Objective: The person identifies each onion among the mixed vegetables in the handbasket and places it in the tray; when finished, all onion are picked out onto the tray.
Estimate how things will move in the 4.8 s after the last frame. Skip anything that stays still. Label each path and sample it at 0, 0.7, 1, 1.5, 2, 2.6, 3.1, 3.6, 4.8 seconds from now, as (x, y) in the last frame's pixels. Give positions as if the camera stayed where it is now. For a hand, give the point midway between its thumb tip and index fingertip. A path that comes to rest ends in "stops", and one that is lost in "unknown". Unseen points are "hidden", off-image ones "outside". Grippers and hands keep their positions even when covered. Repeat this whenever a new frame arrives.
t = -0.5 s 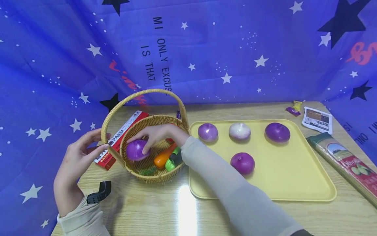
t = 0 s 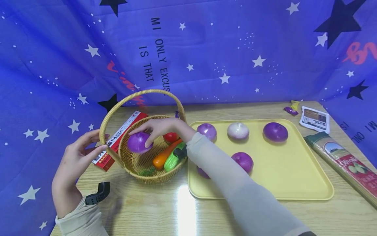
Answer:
purple onion: (140, 142) (157, 132) (171, 129) (200, 122) (227, 119) (247, 121) (269, 123) (283, 130) (286, 162)
right hand: (145, 140) (162, 130) (175, 127) (204, 120) (232, 118) (252, 119) (273, 120) (287, 129) (288, 159)

